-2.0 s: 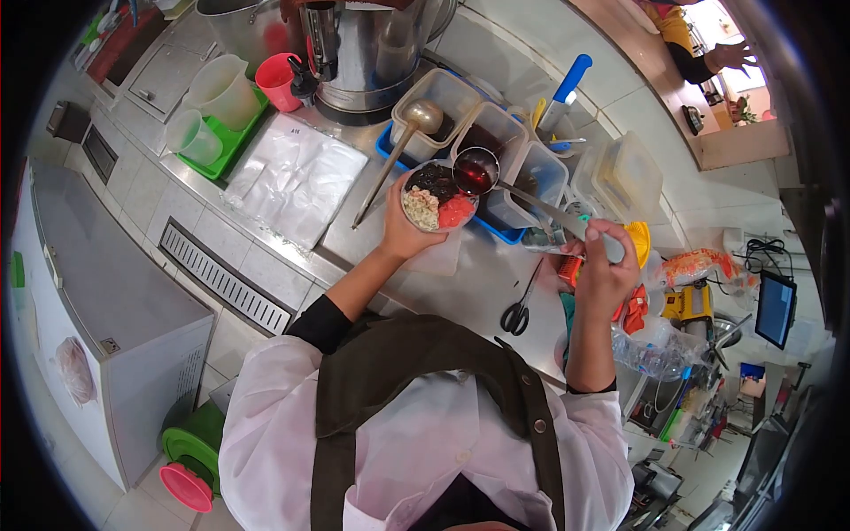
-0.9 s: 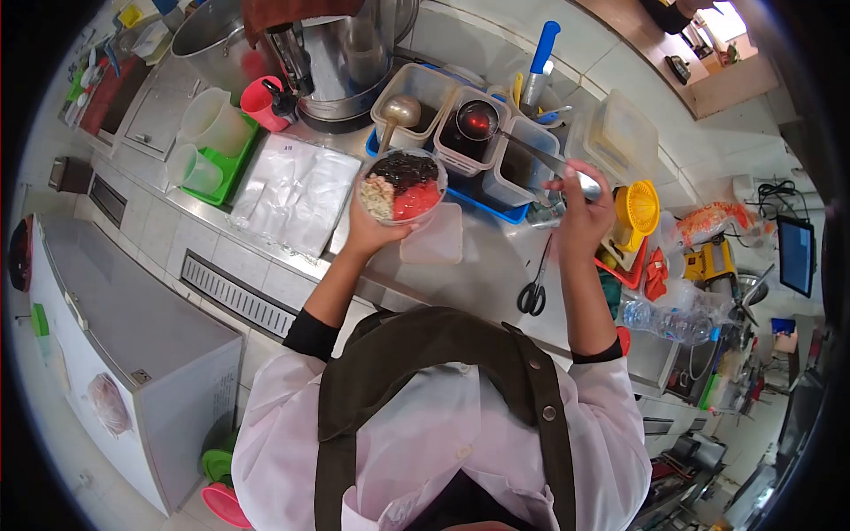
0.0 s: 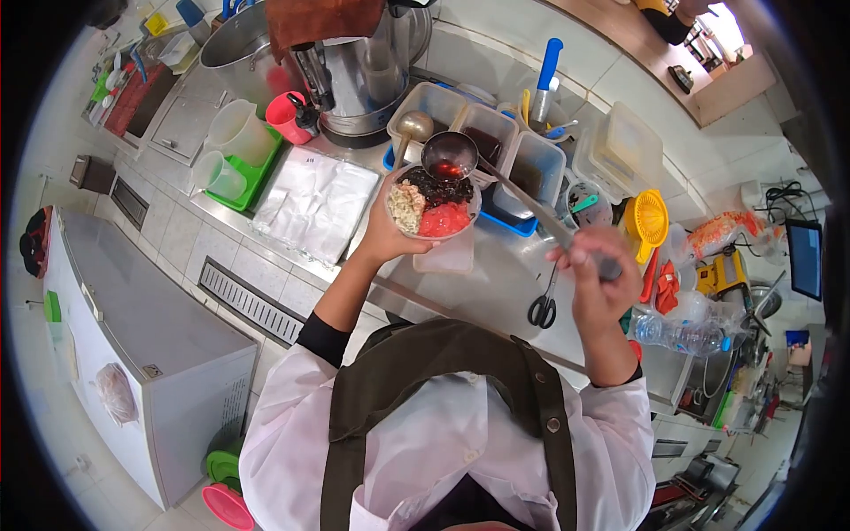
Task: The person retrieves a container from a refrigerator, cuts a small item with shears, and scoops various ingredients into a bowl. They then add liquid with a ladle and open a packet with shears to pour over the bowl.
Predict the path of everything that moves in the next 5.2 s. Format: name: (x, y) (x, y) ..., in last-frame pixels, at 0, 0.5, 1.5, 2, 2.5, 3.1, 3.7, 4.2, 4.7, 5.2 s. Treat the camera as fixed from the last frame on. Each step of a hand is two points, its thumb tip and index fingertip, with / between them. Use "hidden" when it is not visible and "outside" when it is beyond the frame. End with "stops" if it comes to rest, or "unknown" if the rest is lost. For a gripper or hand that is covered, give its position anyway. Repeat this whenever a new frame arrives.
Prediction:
clear plastic dessert bowl with toppings: (432, 202) (432, 202) (501, 291) (524, 287) stops
translucent storage box lid: (630, 143) (630, 143) (630, 143) (630, 143) (627, 137) (650, 120) (648, 120) (647, 122) (644, 118) (616, 139)
yellow and blue sachet: hidden hidden hidden hidden hidden (633, 138) (624, 139) (623, 138) (621, 133) (689, 271)
left hand: (433, 241)/(414, 169) (437, 241)/(415, 166) (497, 323)/(475, 264) (521, 310)/(496, 265) (615, 230)/(634, 197) (654, 126)/(654, 120) (656, 125)/(655, 118) (657, 128)/(656, 121) (654, 127)/(655, 122) (618, 162)/(628, 154)
right hand: (575, 250)/(576, 240) (580, 265)/(584, 255) (599, 310)/(616, 297) (622, 331)/(637, 314) (663, 182)/(651, 156) (632, 158)/(647, 156) (634, 147)/(642, 148) (631, 147)/(638, 146) (626, 132)/(623, 129) (699, 272)/(700, 265)

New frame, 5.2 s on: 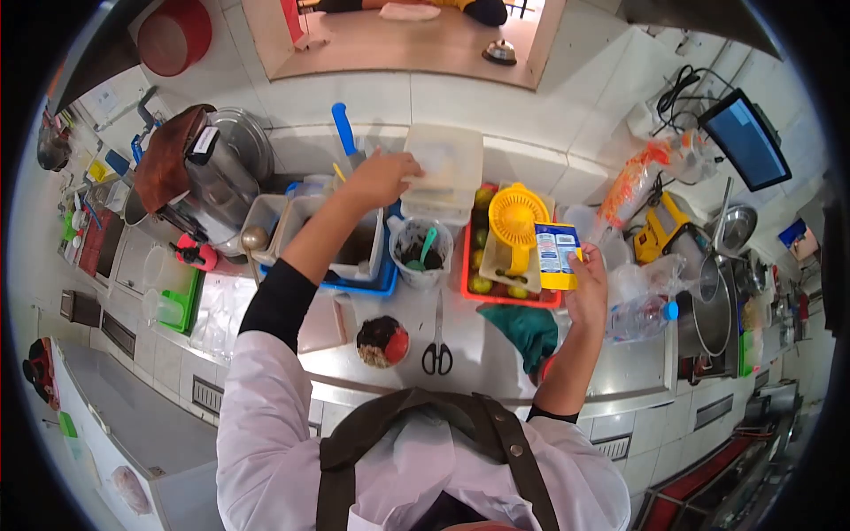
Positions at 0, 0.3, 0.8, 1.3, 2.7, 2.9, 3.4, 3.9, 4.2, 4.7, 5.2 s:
yellow and blue sachet: (558, 256) (519, 318) (384, 392) (365, 441) (315, 398) (320, 393) (323, 392) (333, 390) (350, 389) (447, 396) (466, 375)
black-handled scissors: (438, 341) (438, 341) (438, 341) (438, 341) (444, 405) (446, 394) (401, 399) (401, 391) (415, 392) (482, 398) (510, 359)
left hand: (408, 189)/(420, 174) (445, 267)/(465, 223) (380, 395)/(390, 384) (364, 441)/(371, 433) (290, 386)/(314, 386) (296, 383)/(319, 383) (300, 382)/(320, 382) (313, 380)/(329, 380) (333, 381)/(341, 381) (439, 386)/(433, 384) (455, 369)/(454, 369)
right hand: (570, 251)/(573, 242) (526, 324)/(531, 305) (419, 395)/(413, 375) (382, 436)/(379, 431) (439, 438)/(438, 429) (426, 442)/(423, 422) (388, 440)/(405, 414) (385, 432)/(415, 409) (397, 435)/(433, 411) (469, 438)/(503, 419) (500, 381)/(521, 373)

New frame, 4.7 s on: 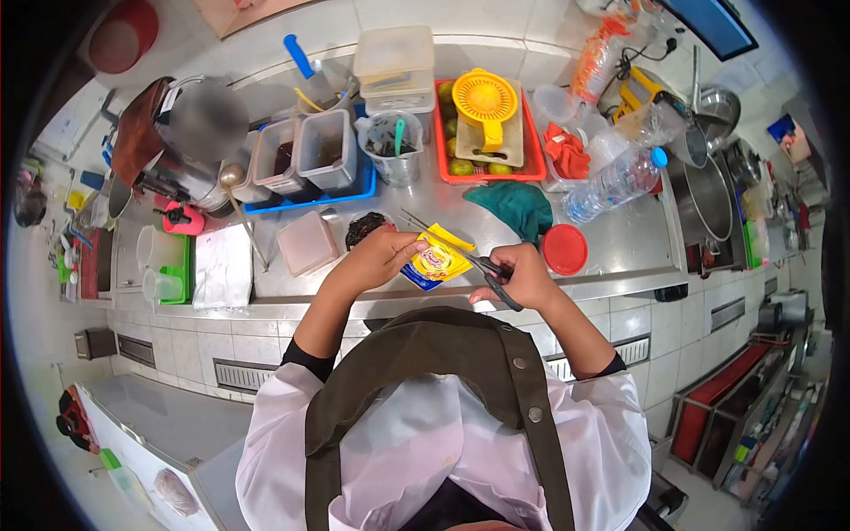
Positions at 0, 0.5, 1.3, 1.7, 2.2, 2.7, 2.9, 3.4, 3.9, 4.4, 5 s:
yellow and blue sachet: (437, 259) (457, 243) (412, 254) (417, 254) (377, 264) (387, 259) (380, 248) (368, 247) (360, 242) (357, 221) (382, 237)
black-handled scissors: (478, 264) (504, 233) (475, 255) (497, 236) stops
left hand: (425, 246)/(420, 250) (443, 237)/(443, 240) (389, 246)/(403, 247) (396, 247)/(414, 243) (356, 252)/(379, 240) (281, 293)/(272, 280) (276, 310)/(264, 303) (277, 301)/(256, 311) (276, 301)/(259, 305) stops
right hand: (471, 304)/(505, 281) (496, 251)/(517, 242) (499, 264)/(502, 254) (467, 273)/(465, 238) (373, 298)/(362, 264) (391, 273)/(378, 273) (389, 260)/(384, 269) (365, 254)/(377, 264) (358, 250)/(374, 261) (354, 228)/(371, 238) (381, 243)/(396, 249)

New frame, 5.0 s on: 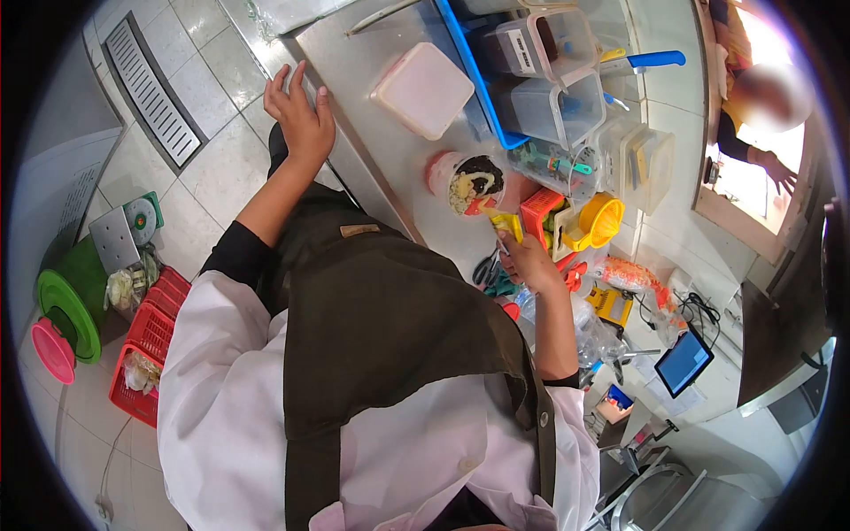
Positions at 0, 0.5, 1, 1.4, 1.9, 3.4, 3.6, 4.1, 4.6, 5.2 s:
yellow and blue sachet: (507, 230) (524, 221) (517, 232) (509, 222) (508, 216) (511, 215) (513, 214) (507, 222) (504, 227) (513, 229)
left hand: (324, 90)/(306, 64) (324, 90)/(306, 65) (324, 90)/(308, 65) (323, 89)/(309, 64) (323, 89)/(312, 65) (324, 89)/(311, 64) (324, 90)/(311, 65) (482, 232)/(468, 241) (492, 250)/(502, 251) (502, 247)/(508, 256)
right hand: (500, 231)/(503, 252) (518, 221)/(519, 242) (527, 229)/(503, 230) (510, 230)/(506, 233) (513, 218)/(510, 237) (506, 229)/(495, 211) (504, 227)/(492, 210) (508, 221)/(490, 220) (515, 224)/(494, 220) (504, 240)/(498, 230)

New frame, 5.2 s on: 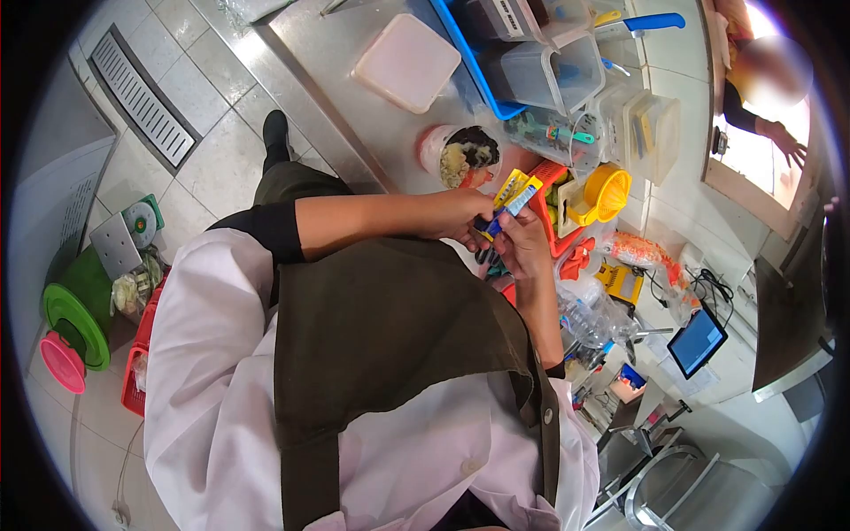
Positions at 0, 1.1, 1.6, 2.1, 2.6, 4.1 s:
yellow and blue sachet: (510, 202) (501, 194) (505, 207) (492, 198) (489, 192) (497, 187)
left hand: (499, 222)/(506, 231) (488, 225)/(478, 246) (485, 236)/(470, 252) (481, 234)/(468, 250) (481, 236)/(472, 254) (488, 227)/(479, 246)
right hand: (501, 214)/(494, 204) (487, 227)/(486, 215) (489, 219)/(489, 214) (484, 203)/(477, 196) (482, 191)/(471, 190) (505, 178)/(499, 200)

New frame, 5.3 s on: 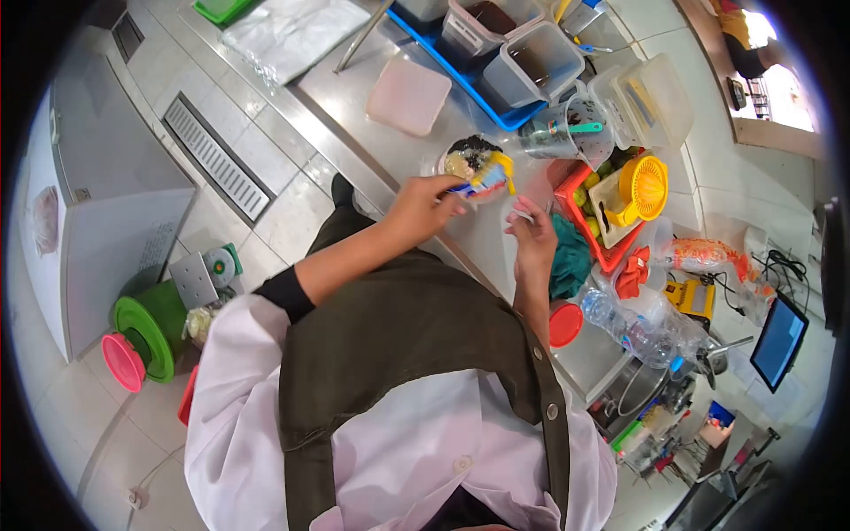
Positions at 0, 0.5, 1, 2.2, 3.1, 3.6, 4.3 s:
yellow and blue sachet: (483, 177) (186, 74) (171, 89) hidden hidden hidden hidden
thin yellow sachet strip: (511, 186) hidden hidden (181, 24) hidden hidden hidden
left hand: (456, 192)/(461, 188) (192, 81)/(197, 79) (169, 102)/(171, 104) (207, 52)/(206, 45) (183, 128)/(187, 133) (252, 164)/(257, 156) (519, 313)/(554, 303)
right hand: (515, 213)/(518, 203) (528, 206)/(530, 202) (400, 47)/(408, 44) (180, 28)/(181, 28) (185, 161)/(196, 155) (251, 311)/(260, 317) (487, 372)/(499, 375)

